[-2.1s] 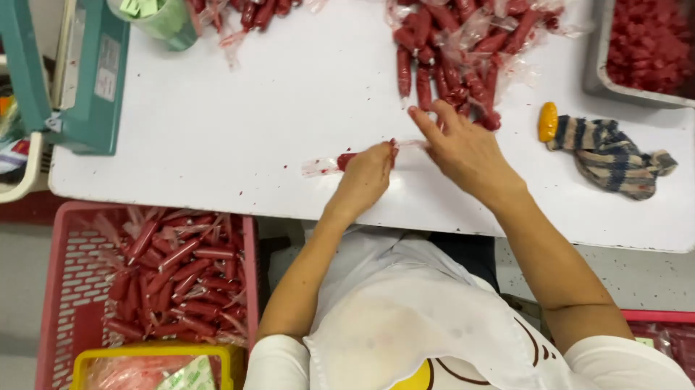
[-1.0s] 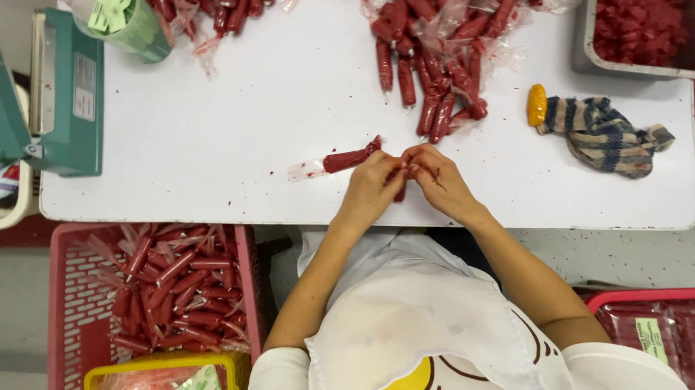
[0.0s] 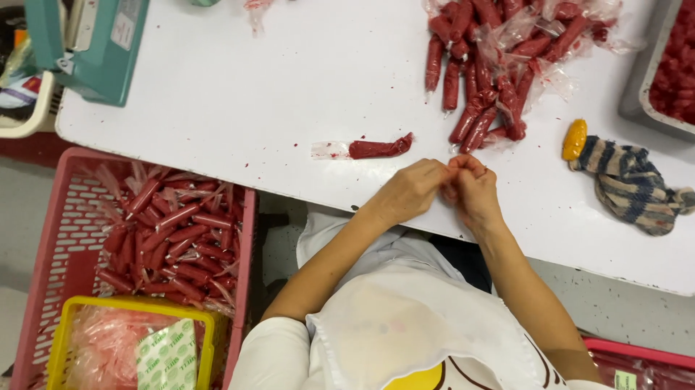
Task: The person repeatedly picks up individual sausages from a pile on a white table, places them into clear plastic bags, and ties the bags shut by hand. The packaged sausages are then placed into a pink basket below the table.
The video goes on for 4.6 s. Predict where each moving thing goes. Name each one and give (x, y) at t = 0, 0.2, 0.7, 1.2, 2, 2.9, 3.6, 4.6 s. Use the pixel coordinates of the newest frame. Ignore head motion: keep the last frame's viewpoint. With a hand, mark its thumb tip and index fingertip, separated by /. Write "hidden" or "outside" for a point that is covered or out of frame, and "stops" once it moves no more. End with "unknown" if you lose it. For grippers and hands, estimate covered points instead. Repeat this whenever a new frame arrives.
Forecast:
red sausage in clear plastic sleeve: (447, 184) (438, 184) (288, 201) hidden hidden hidden hidden hidden
red sausage in clear plastic sleeve: (379, 148) (379, 148) (363, 154) (379, 167) (376, 158) (409, 163) (436, 186) (421, 166)
left hand: (444, 175)/(449, 183) (443, 181)/(439, 182) (293, 204)/(293, 206) (415, 154)/(414, 144) (384, 160)/(384, 158) (406, 170)/(411, 163) (439, 165)/(439, 164) (427, 165)/(426, 164)
right hand: (452, 173)/(449, 167) (447, 159)/(443, 168) (338, 160)/(336, 137) (426, 125)/(418, 120) (393, 163)/(390, 153) (421, 174)/(421, 172) (444, 172)/(444, 164) (464, 121)/(462, 125)

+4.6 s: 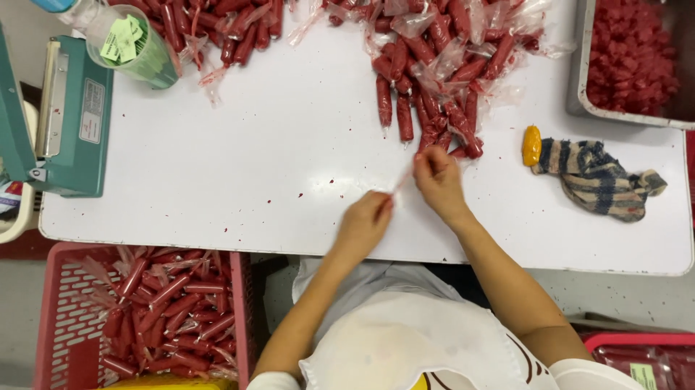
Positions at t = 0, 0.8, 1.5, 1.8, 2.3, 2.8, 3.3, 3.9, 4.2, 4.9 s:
red sausage in clear plastic sleeve: (405, 117) (403, 185) (410, 189) (452, 213) (464, 197) (394, 184) (412, 239) (391, 217) (377, 217) (400, 200)
left hand: (392, 203)/(391, 201) (398, 181)/(402, 172) (411, 196)/(415, 192) (487, 196)/(491, 211) (501, 171)/(500, 183) (381, 190)/(387, 196) (395, 239)/(395, 232) (395, 205)/(391, 202) (377, 209)/(373, 209) (411, 198)/(405, 198)
right hand: (420, 153)/(419, 156) (408, 217)/(403, 200) (417, 203)/(420, 196) (487, 194)/(507, 193) (613, 106)/(611, 117) (403, 199)/(398, 195) (405, 217)/(396, 215) (397, 204)/(396, 203) (379, 209)/(377, 203) (406, 173)/(403, 179)

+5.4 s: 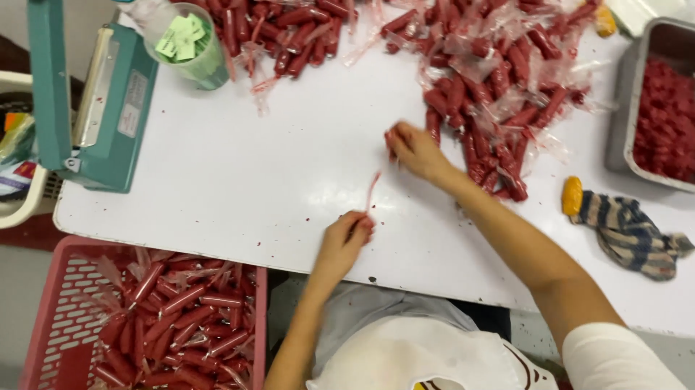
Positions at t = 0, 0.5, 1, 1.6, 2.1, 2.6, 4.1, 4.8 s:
red sausage in clear plastic sleeve: (359, 225) (253, 278) hidden hidden hidden hidden hidden hidden
red sausage in clear plastic sleeve: hidden (409, 70) (409, 70) (379, 197) (472, 265) (431, 237) (406, 254) (435, 226)
left hand: (367, 222)/(373, 221) (260, 275)/(251, 276) (408, 124)/(413, 98) (375, 185)/(379, 186) (487, 227)/(492, 241) (425, 239)/(422, 234) (402, 229)/(403, 234) (437, 216)/(439, 217)
right hand: (389, 134)/(391, 144) (432, 86)/(427, 76) (478, 159)/(469, 137) (398, 199)/(391, 193) (485, 191)/(493, 202) (449, 250)/(439, 225) (415, 230)/(408, 229) (441, 192)/(439, 197)

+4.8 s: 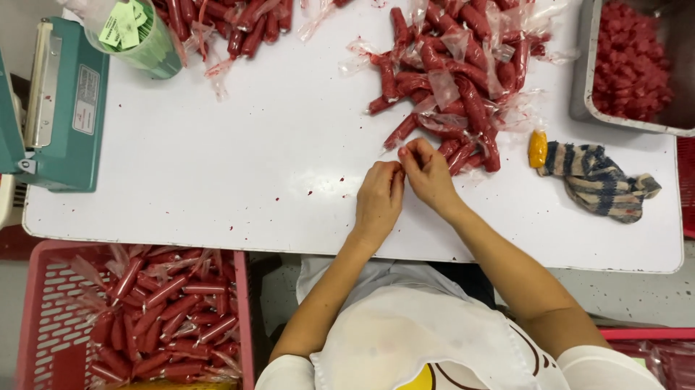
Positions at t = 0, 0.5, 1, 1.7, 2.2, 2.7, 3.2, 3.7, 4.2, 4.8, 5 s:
red sausage in clear plastic sleeve: (395, 182) (212, 262) hidden hidden hidden hidden hidden hidden hidden hidden hidden
red sausage in clear plastic sleeve: (388, 78) (380, 66) (434, 155) (309, 200) (387, 197) (392, 233) (375, 229) (392, 205) (332, 184) (246, 238) hidden
red sausage in clear plastic sleeve: hidden hidden hidden hidden hidden hidden hidden hidden hidden (385, 74) (399, 105)
left hand: (398, 173)/(400, 173) (211, 258)/(208, 269) (429, 157)/(431, 154) (336, 206)/(337, 207) (382, 212)/(382, 201) (384, 210)/(385, 208) (370, 202)/(373, 207) (397, 194)/(392, 188) (343, 176)/(344, 171) (255, 229)/(250, 214) (377, 160)/(351, 125)
right hand: (403, 150)/(402, 155) (367, 73)/(366, 59) (442, 134)/(435, 126) (366, 208)/(366, 209) (394, 213)/(397, 214) (394, 207)/(388, 199) (386, 199)/(378, 198) (421, 183)/(420, 178) (359, 163)/(353, 165) (389, 83)/(388, 78) (407, 129)/(389, 119)

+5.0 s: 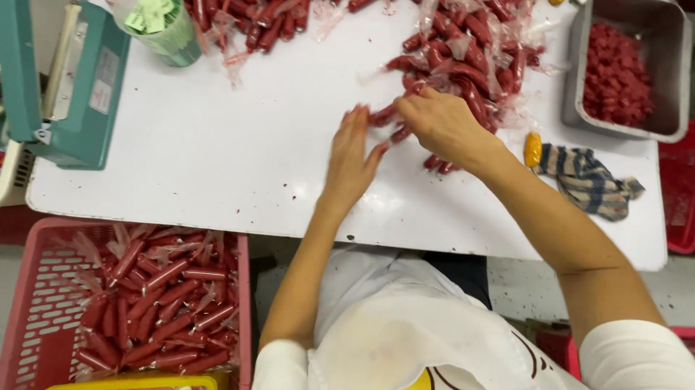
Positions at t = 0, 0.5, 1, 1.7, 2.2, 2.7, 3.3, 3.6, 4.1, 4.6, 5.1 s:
red sausage in clear plastic sleeve: (410, 92) (383, 210) (414, 226) (390, 206) (395, 203) (386, 196) (322, 179) hidden hidden hidden hidden
red sausage in clear plastic sleeve: (382, 115) (382, 115) (382, 115) (382, 115) (382, 115) (382, 115) (382, 115) (408, 92) (363, 185) (435, 205) (415, 174)
left hand: (388, 141)/(366, 106) (394, 178)/(404, 191) (395, 218)/(395, 206) (394, 189)/(392, 183) (395, 177)/(395, 179) (397, 174)/(391, 165) (332, 174)/(324, 164) (413, 94)/(405, 89) (366, 189)/(369, 172) (434, 215)/(430, 209) (406, 194)/(404, 193)
right hand: (416, 116)/(400, 105) (401, 138)/(407, 143) (401, 191)/(402, 192) (412, 186)/(399, 177) (408, 180)/(401, 171) (393, 161)/(394, 164) (404, 180)/(402, 185) (430, 192)/(427, 197) (377, 165)/(367, 162) (466, 189)/(465, 187) (410, 203)/(416, 204)

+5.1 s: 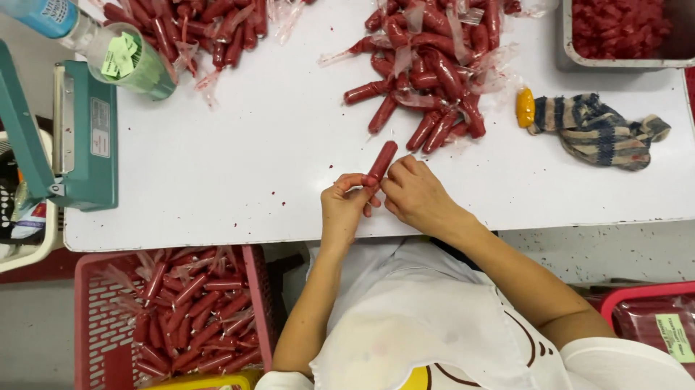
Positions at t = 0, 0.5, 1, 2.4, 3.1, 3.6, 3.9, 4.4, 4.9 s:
red sausage in clear plastic sleeve: (381, 163) (391, 197) (385, 201) (299, 210) hidden hidden hidden hidden hidden
red sausage in clear plastic sleeve: hidden hidden hidden (476, 12) (435, 180) (343, 191) (351, 185) (379, 193) (357, 192)
left hand: (377, 183)/(375, 183) (393, 182)/(389, 179) (378, 180)/(375, 179) (300, 210)/(302, 213) (447, 138)/(455, 157) (350, 201)/(354, 200) (356, 181)/(354, 173) (372, 172)/(370, 173) (350, 180)/(354, 184)
right hand: (385, 192)/(391, 191) (398, 181)/(395, 181) (383, 180)/(378, 178) (445, 28)/(454, 23) (452, 109)/(453, 112) (369, 166)/(367, 168) (366, 173)/(372, 178) (379, 168)/(374, 160) (364, 179)/(356, 176)

